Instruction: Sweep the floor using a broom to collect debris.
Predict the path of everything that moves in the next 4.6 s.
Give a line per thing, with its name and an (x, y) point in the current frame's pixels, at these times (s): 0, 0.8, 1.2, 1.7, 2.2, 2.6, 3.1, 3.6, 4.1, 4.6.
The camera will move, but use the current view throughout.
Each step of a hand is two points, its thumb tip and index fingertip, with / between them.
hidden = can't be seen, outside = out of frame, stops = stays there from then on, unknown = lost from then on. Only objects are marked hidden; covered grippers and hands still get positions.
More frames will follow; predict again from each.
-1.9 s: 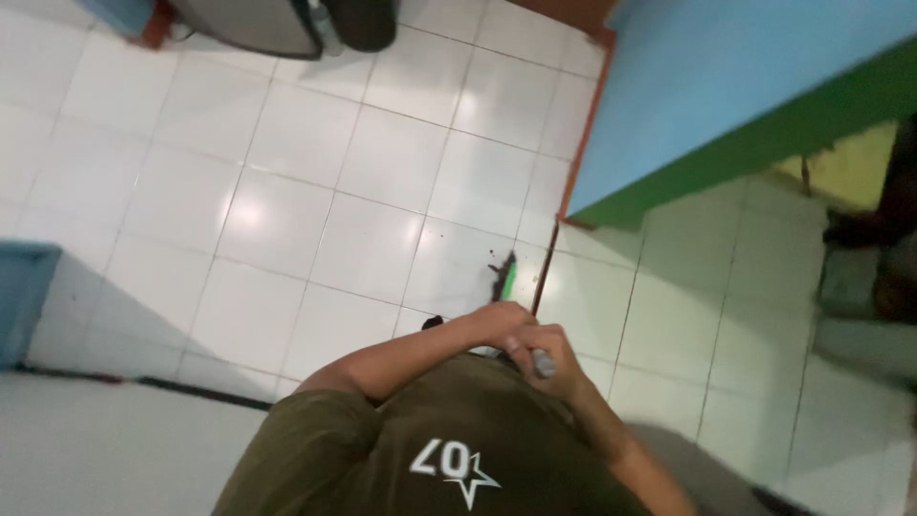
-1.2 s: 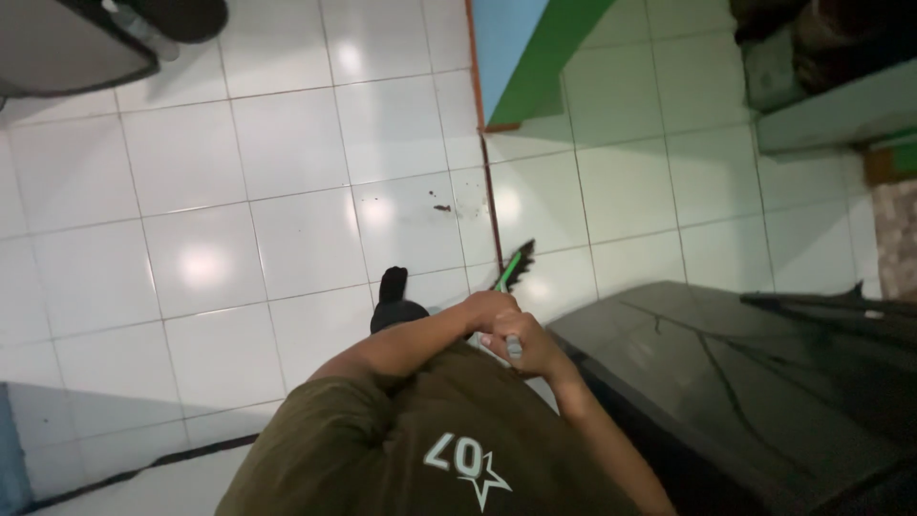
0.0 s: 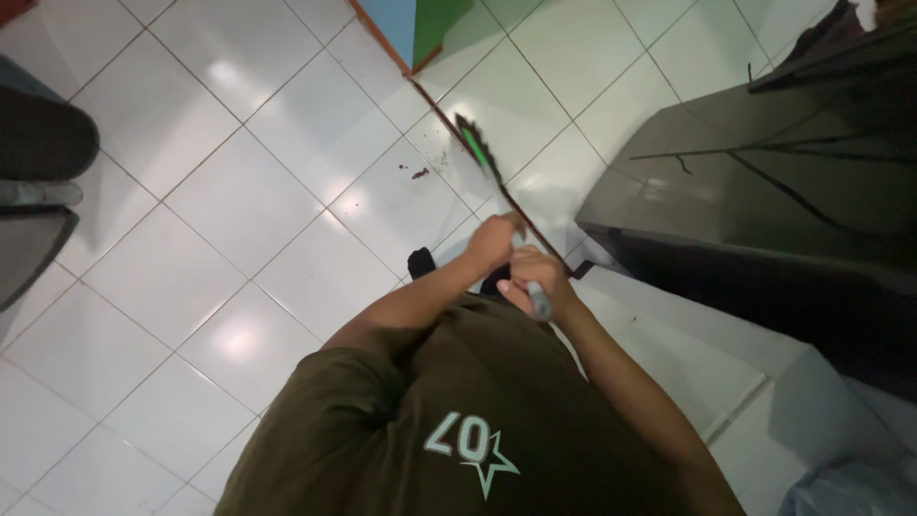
green broom with gray handle: (481, 158) (459, 149) (449, 182) (440, 221) (379, 186) (452, 193) (382, 179) (421, 188) (490, 150) (479, 164)
left hand: (518, 244)/(522, 234) (501, 237)/(506, 225) (485, 251)/(494, 236) (487, 268)/(482, 262) (448, 245)/(449, 236) (495, 254)/(495, 245) (449, 243)/(447, 233) (457, 253)/(463, 241) (509, 240)/(504, 234) (524, 237)/(525, 226)
right hand: (504, 277)/(534, 286) (496, 285)/(527, 283) (484, 283)/(510, 296) (486, 286)/(498, 292) (471, 274)/(485, 283) (484, 281)/(502, 295) (470, 270)/(483, 281) (464, 286)/(488, 285) (475, 303)/(500, 305) (570, 267)/(593, 280)

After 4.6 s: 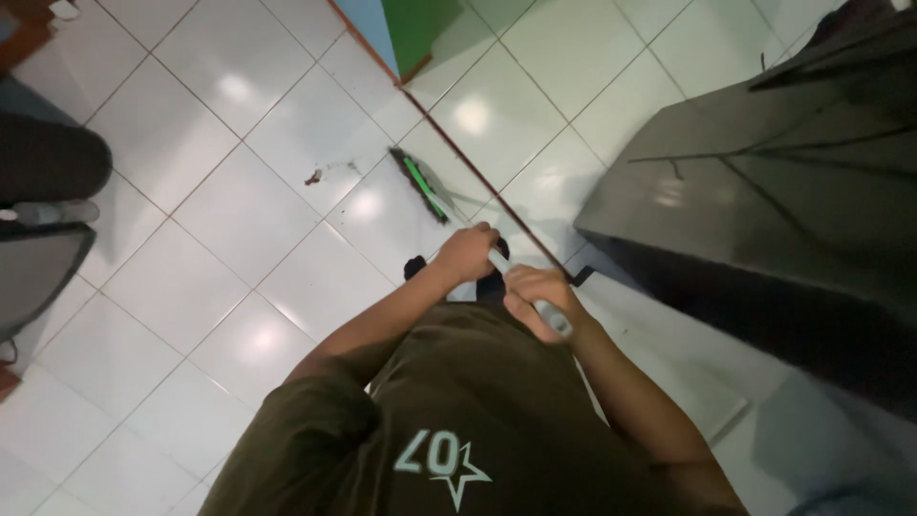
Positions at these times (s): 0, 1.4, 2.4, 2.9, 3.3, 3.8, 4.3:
green broom with gray handle: (428, 192) (537, 132) (474, 129) (507, 173) (420, 197) (386, 185) (324, 217)
left hand: (490, 258)/(492, 246) (566, 220)/(571, 207) (529, 195)/(528, 185) (548, 229)/(545, 217) (468, 243)/(477, 230) (459, 235)/(455, 220) (405, 236)/(404, 225)
right hand: (502, 301)/(527, 314) (630, 263)/(657, 272) (589, 214)/(599, 217) (566, 267)/(582, 263) (479, 268)/(497, 263) (407, 276)/(428, 272) (371, 278)/(397, 266)

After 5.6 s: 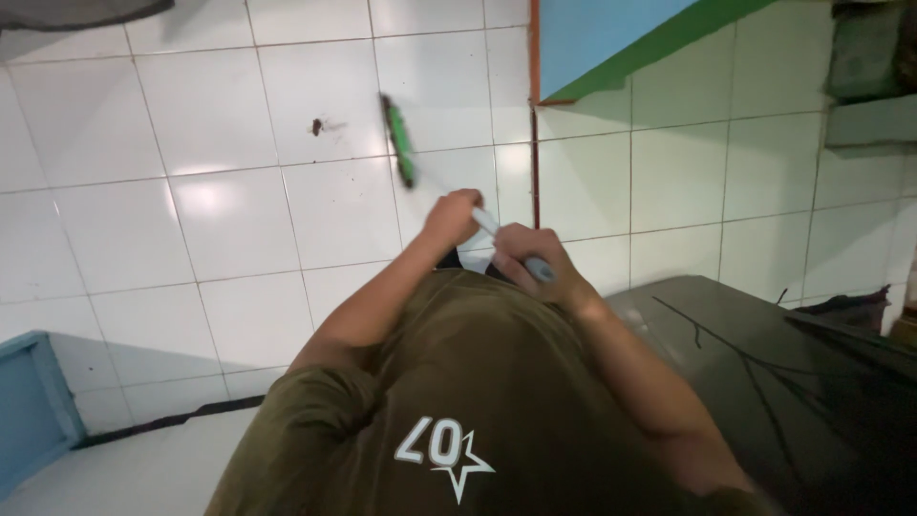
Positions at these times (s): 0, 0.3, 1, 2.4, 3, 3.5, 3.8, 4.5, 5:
green broom with gray handle: (405, 149) (458, 166) (471, 150) (555, 138) (600, 132) (541, 141) (440, 140) (490, 118) (367, 123)
small dark clump of debris: (317, 128) (317, 128) (317, 128) (317, 128) (317, 128) (317, 128) (317, 128) (317, 128) (329, 73)
left hand: (478, 218)/(479, 208) (502, 230)/(503, 221) (511, 231)/(509, 223) (553, 237)/(565, 227) (585, 224)/(598, 209) (544, 209)/(543, 200) (481, 199)/(488, 189) (531, 205)/(536, 189) (471, 190)/(472, 182)
right hand: (495, 255)/(507, 264) (491, 266)/(512, 271) (496, 281)/(516, 286) (568, 283)/(597, 300) (608, 269)/(632, 283) (561, 226)/(581, 231) (519, 203)/(541, 211) (521, 199)/(547, 205) (534, 178)/(551, 193)

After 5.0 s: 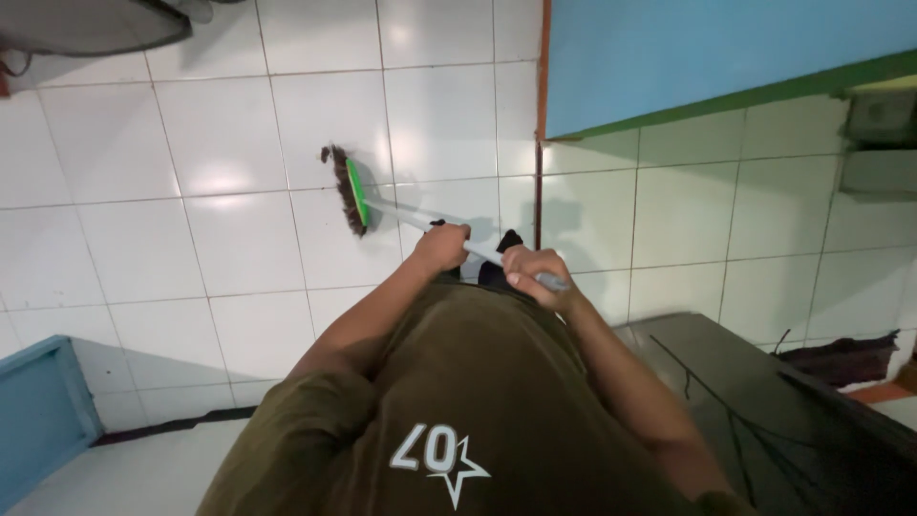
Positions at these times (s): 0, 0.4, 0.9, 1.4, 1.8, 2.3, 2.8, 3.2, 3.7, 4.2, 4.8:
green broom with gray handle: (361, 198) (525, 146) (506, 138) (569, 124) (520, 121) (513, 111) (394, 85) (451, 72) (379, 94) (436, 59) (367, 51)
left hand: (463, 249)/(465, 240) (553, 239)/(554, 231) (534, 214)/(536, 205) (571, 213)/(575, 196) (562, 198)/(565, 188) (564, 189)/(546, 195) (488, 155)/(469, 163) (532, 125)/(522, 132) (474, 130)/(464, 133) (510, 121)/(500, 128) (481, 130)/(469, 141)
right hand: (512, 275)/(528, 288) (553, 297)/(581, 308) (559, 249)/(590, 259) (566, 243)/(592, 252) (609, 239)/(619, 255) (562, 224)/(588, 232) (469, 173)/(492, 184) (488, 146)/(496, 163) (462, 128)/(487, 140) (469, 149)/(498, 159) (464, 138)/(501, 156)

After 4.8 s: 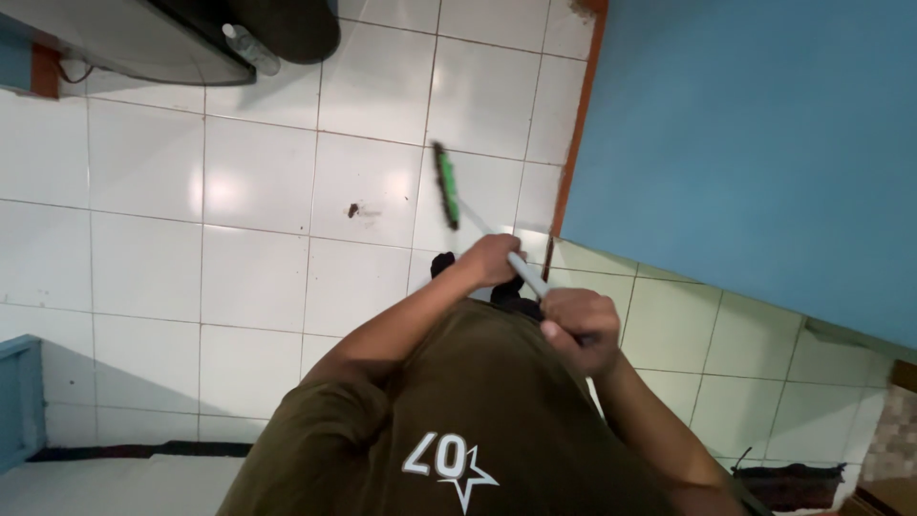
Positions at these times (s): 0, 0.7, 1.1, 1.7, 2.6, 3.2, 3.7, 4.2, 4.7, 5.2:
green broom with gray handle: (453, 191) (388, 195) (510, 183) (550, 185) (553, 192) (523, 187) (588, 171) (557, 178) (620, 155) (495, 100)
left hand: (525, 256)/(511, 260) (492, 247)/(474, 257) (568, 249)/(555, 255) (589, 255)/(581, 252) (591, 251)/(579, 253) (568, 251)/(555, 254) (617, 240)/(605, 246) (577, 247)/(564, 251) (620, 244)/(600, 242) (548, 195)/(535, 196)
right hand: (545, 315)/(572, 336) (546, 300)/(562, 324) (584, 315)/(585, 312) (681, 300)/(654, 307) (738, 301)/(682, 307) (656, 297)/(635, 298) (680, 310)/(658, 309) (649, 308)/(637, 301) (652, 282)/(650, 273) (616, 179)/(600, 197)

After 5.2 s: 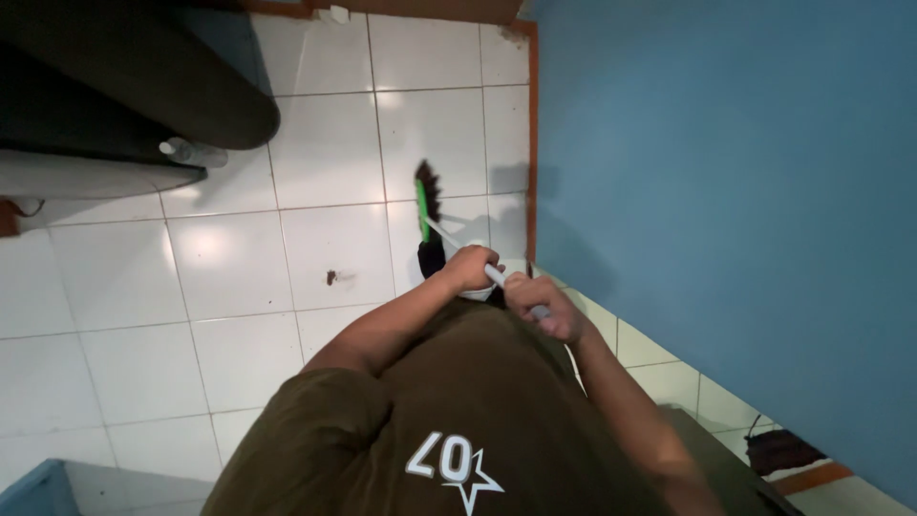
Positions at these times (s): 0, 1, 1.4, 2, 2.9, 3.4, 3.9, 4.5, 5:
green broom with gray handle: (427, 214) (396, 173) (425, 159) (343, 188) (399, 180) (500, 174) (344, 200) (392, 115) (370, 161)
left hand: (503, 270)/(493, 271) (491, 237)/(483, 241) (517, 241)/(513, 236) (467, 233)/(461, 238) (491, 239)/(490, 236) (553, 249)/(547, 247) (460, 245)/(462, 243) (476, 171)/(471, 180) (477, 206)/(471, 214)
right hand: (541, 323)/(538, 317) (525, 282)/(519, 281) (548, 285)/(549, 292) (527, 256)/(521, 270) (549, 249)/(545, 263) (559, 280)/(569, 281) (548, 244)/(531, 260) (481, 224)/(490, 231) (516, 247)/(517, 262)

